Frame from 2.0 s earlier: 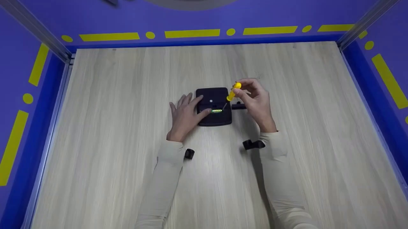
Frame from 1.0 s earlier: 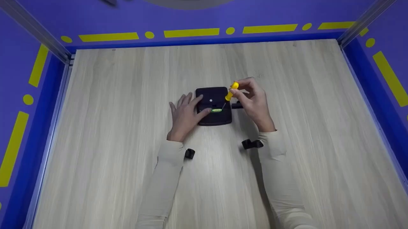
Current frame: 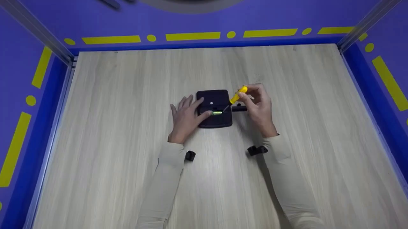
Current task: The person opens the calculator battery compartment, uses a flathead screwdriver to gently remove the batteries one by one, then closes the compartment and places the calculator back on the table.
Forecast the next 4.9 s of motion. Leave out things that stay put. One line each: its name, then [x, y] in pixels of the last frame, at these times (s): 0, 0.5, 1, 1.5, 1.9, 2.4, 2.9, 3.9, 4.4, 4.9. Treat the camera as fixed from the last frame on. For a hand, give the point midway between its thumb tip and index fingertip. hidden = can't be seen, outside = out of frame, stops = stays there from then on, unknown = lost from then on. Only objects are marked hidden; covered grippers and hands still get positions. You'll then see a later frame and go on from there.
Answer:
yellow-handled screwdriver: [235, 99] [237, 98] [239, 98] [240, 98] [238, 97] [231, 100] [228, 102] [220, 105] [223, 102] [231, 100]
right hand: [243, 93] [246, 92] [251, 91] [253, 91] [249, 90] [238, 95] [233, 98] [221, 108] [224, 105] [237, 97]

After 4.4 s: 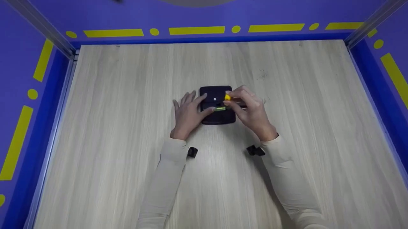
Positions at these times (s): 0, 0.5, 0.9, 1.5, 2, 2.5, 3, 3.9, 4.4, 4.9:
yellow-handled screwdriver: [228, 99] [235, 97] [239, 95] [240, 94] [229, 99] [223, 101] [229, 98] [237, 96] [240, 94] [241, 93]
right hand: [228, 101] [242, 93] [248, 89] [248, 88] [230, 100] [224, 103] [230, 101] [245, 90] [249, 88] [250, 87]

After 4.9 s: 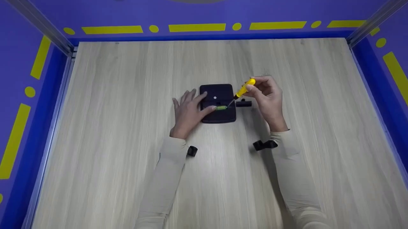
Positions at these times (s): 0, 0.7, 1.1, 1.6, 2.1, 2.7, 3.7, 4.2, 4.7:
yellow-handled screwdriver: [242, 92] [242, 92] [247, 88] [267, 79] [273, 80] [274, 80] [271, 85] [270, 88] [270, 90]
right hand: [251, 86] [252, 85] [260, 82] [278, 76] [284, 78] [284, 80] [278, 91] [278, 95] [278, 100]

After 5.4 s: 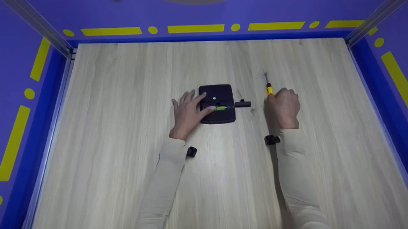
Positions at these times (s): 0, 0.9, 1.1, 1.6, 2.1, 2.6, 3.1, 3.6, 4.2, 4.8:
right hand: [276, 103] [272, 94] [266, 92] [248, 97] [237, 102] [227, 108] [222, 111] stops

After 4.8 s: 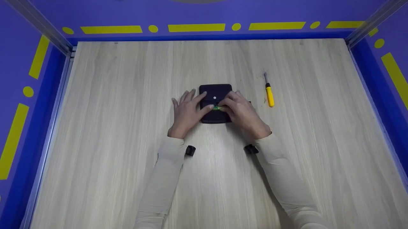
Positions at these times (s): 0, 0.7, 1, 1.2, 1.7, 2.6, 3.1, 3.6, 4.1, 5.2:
green and gold battery: [219, 108] [223, 107] [224, 106] [224, 106] [226, 104] [243, 93] [246, 92] [246, 87] [244, 86] [241, 88]
right hand: [223, 110] [226, 109] [228, 110] [229, 109] [230, 108] [245, 98] [249, 96] [248, 92] [247, 91] [243, 91]

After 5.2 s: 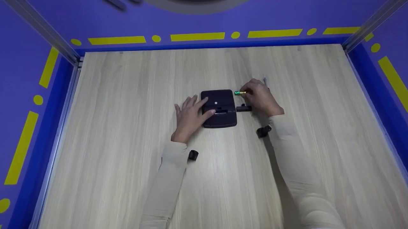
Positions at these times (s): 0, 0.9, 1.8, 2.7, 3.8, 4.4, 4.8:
black battery cover: [244, 108] [244, 108] [243, 109] [242, 109] [242, 104] [235, 106] [228, 108]
right hand: [244, 96] [248, 96] [243, 110] [244, 110] [245, 103] [236, 105] [229, 108]

